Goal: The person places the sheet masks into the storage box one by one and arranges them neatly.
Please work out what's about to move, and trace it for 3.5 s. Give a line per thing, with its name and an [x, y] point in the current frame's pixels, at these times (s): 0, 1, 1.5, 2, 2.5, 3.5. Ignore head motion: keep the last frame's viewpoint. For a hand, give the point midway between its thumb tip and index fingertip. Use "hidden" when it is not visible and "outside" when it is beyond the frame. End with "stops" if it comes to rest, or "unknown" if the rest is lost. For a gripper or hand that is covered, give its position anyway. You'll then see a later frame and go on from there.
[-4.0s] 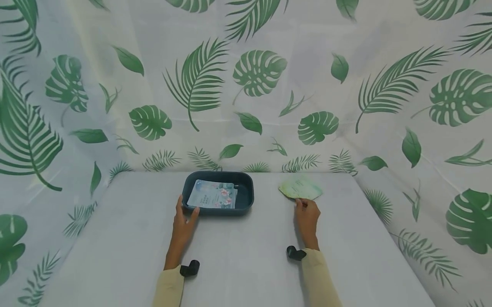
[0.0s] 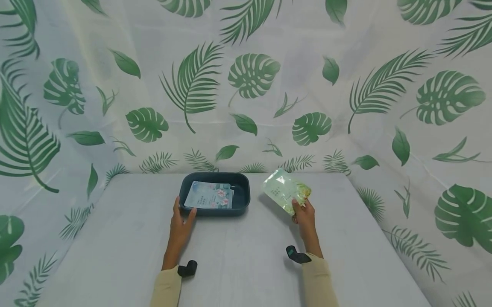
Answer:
green sheet mask packet: [286, 191] [222, 193] [209, 196] stops
right hand: [301, 197] [244, 188] [235, 197] [235, 199] [237, 198] [288, 236]

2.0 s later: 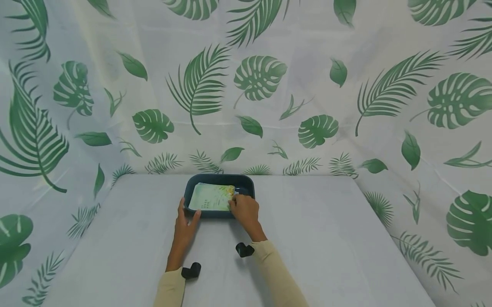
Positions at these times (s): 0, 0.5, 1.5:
right hand: [239, 201] [242, 200] [293, 240]

